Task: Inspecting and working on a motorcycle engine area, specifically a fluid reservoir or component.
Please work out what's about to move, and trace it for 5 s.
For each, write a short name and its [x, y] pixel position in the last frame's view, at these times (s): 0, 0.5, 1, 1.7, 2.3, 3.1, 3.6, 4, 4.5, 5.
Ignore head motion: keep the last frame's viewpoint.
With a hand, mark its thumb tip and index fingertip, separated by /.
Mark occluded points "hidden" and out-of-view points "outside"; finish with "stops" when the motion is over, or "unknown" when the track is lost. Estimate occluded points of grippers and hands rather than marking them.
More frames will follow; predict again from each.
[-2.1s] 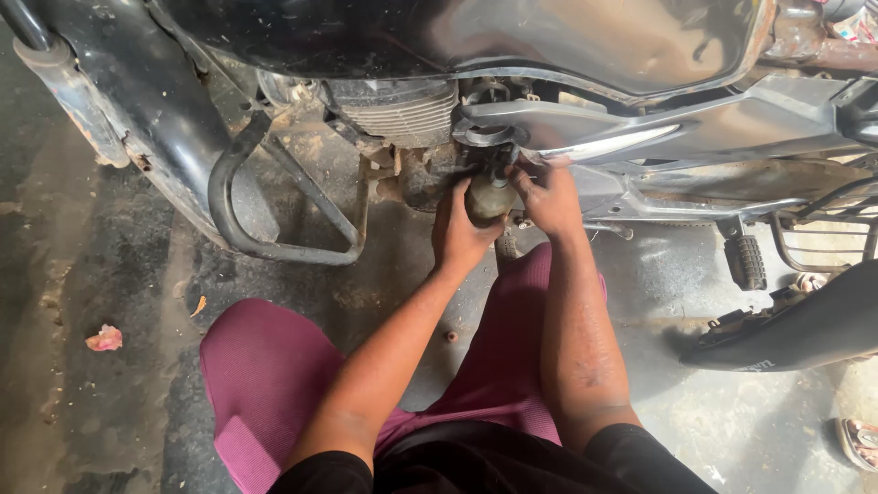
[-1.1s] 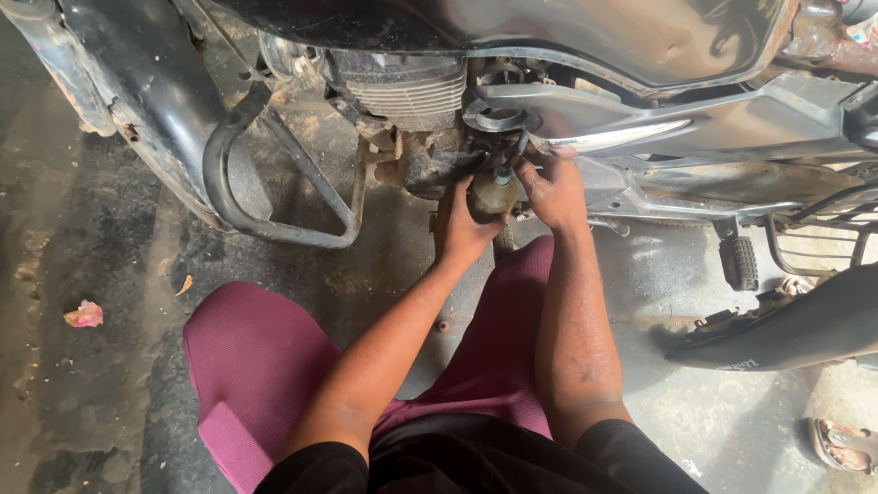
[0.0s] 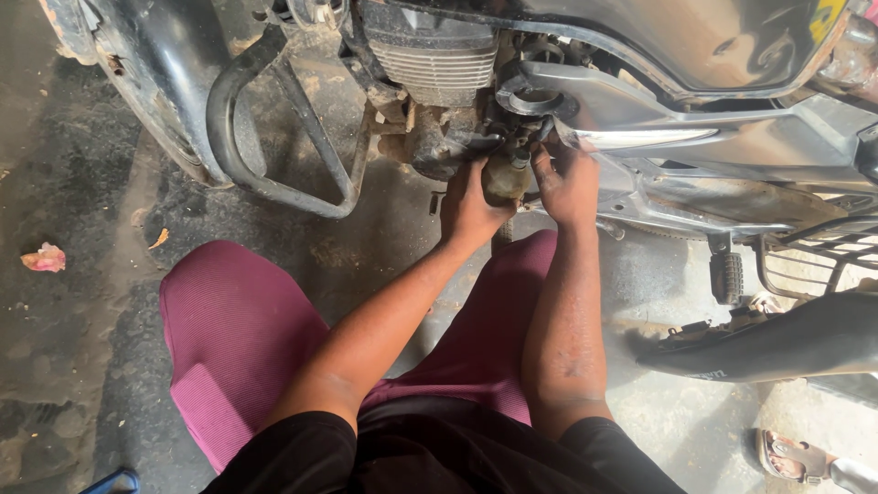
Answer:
small dirty translucent plastic bottle: [505, 176] [505, 180] [501, 181] [497, 188] [493, 190] [505, 177] [498, 184] [496, 187] [495, 185] [503, 175]
left hand: [516, 202]/[487, 156] [515, 204]/[489, 154] [510, 205]/[480, 158] [504, 210]/[476, 166] [501, 214]/[473, 170] [513, 202]/[483, 154] [505, 210]/[477, 163] [505, 211]/[475, 165] [502, 209]/[474, 164] [509, 202]/[482, 152]

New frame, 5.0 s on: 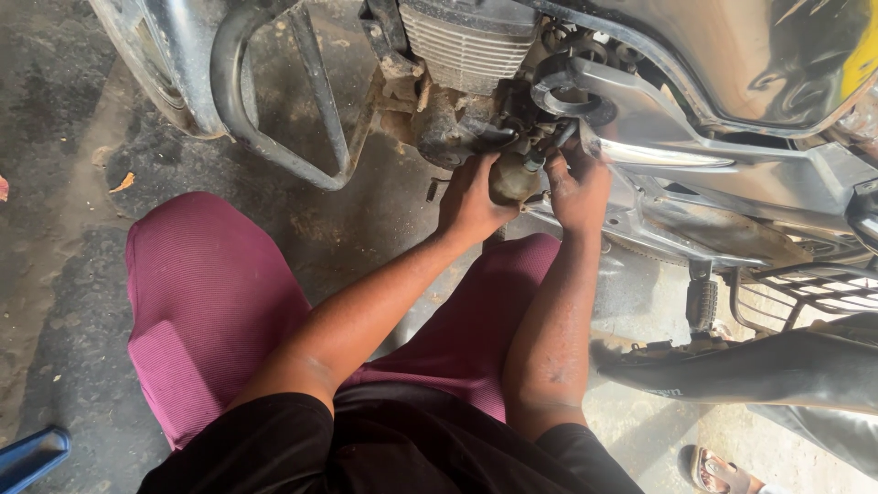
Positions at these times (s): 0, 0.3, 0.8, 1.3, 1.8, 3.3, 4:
left hand: [515, 206]/[497, 150] [520, 207]/[500, 150] [517, 208]/[497, 151] [519, 209]/[500, 152] [520, 206]/[501, 151] [511, 212]/[486, 159] [502, 213]/[482, 163]
right hand: [550, 148]/[549, 141] [555, 150]/[551, 142] [555, 153]/[553, 146] [558, 156]/[550, 147] [566, 157]/[554, 141] [569, 147]/[558, 138] [567, 142]/[557, 134]

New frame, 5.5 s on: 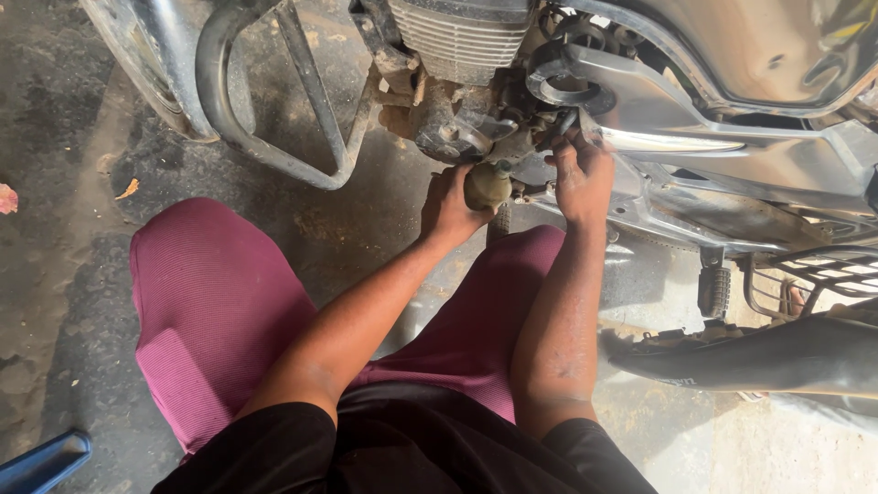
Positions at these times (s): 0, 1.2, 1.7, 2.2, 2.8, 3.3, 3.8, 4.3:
small dirty translucent plastic bottle: [488, 185] [509, 173] [509, 172] [507, 174] [504, 177] [509, 171] [515, 161] [514, 160]
left hand: [492, 211]/[472, 165] [512, 200]/[491, 145] [512, 200]/[490, 144] [510, 200]/[488, 146] [508, 205]/[486, 152] [512, 199]/[490, 144] [518, 190]/[497, 134] [525, 188]/[506, 131]
right hand: [560, 136]/[552, 131] [560, 135]/[550, 125] [557, 137]/[550, 129] [559, 136]/[551, 125] [561, 135]/[550, 126] [559, 133]/[551, 123] [559, 134]/[555, 124] [529, 152]/[548, 133]

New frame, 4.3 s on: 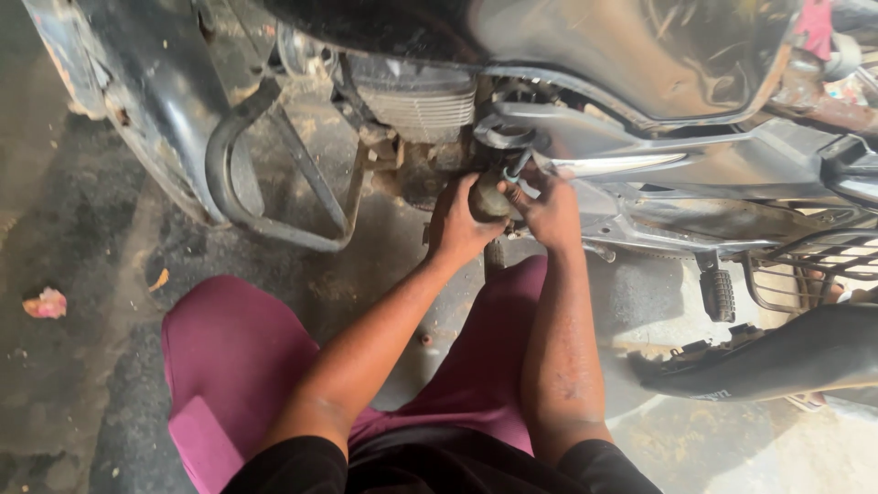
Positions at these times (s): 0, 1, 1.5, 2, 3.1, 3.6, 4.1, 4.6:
small dirty translucent plastic bottle: [491, 196] [500, 208] [503, 208] [500, 212] [496, 215] [494, 223] stops
left hand: [506, 220]/[479, 173] [269, 168]/[223, 141] [275, 178]/[264, 170] [277, 188]/[266, 172] [267, 191]/[254, 176] stops

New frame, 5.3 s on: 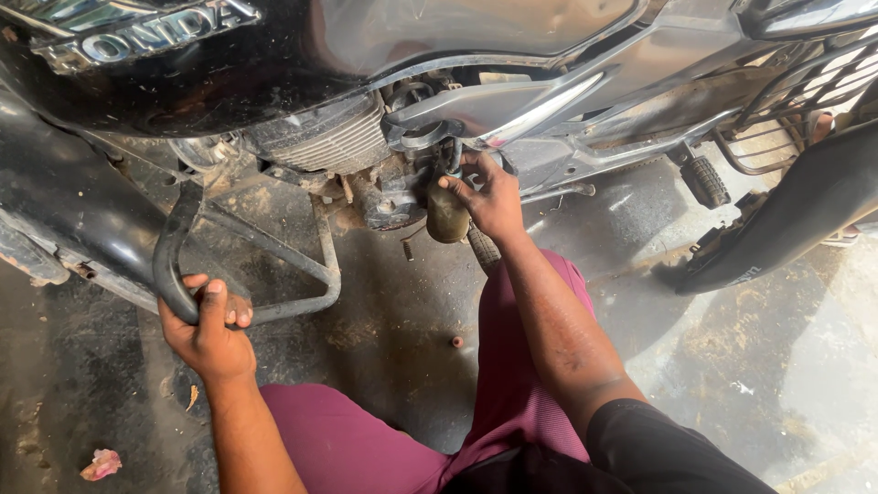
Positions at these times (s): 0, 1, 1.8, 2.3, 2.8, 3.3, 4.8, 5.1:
left hand: [215, 284]/[199, 279] [214, 284]/[199, 279] [215, 283]/[198, 279] [219, 285]/[201, 280] [217, 282]/[199, 277] [217, 283]/[201, 279] [465, 245]/[419, 210] [470, 230]/[420, 203]

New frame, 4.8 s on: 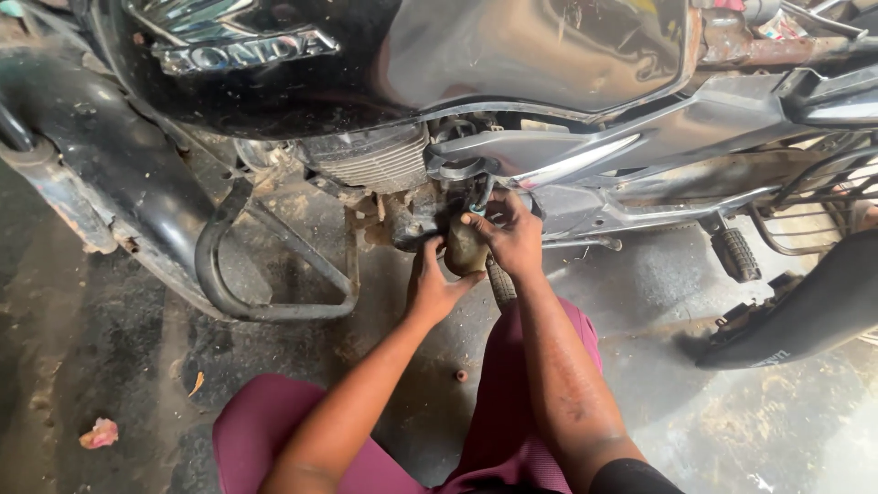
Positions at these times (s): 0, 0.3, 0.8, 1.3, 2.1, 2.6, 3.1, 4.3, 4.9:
left hand: [484, 278]/[445, 237] [491, 263]/[447, 231] [484, 260]/[446, 230] stops
right hand: [465, 216]/[486, 200] [463, 216]/[483, 201] [474, 207]/[487, 198] [494, 203]/[486, 197] [493, 204]/[487, 197] [490, 206]/[487, 199] [487, 210]/[485, 201] [474, 213]/[482, 205] [475, 211]/[482, 204]

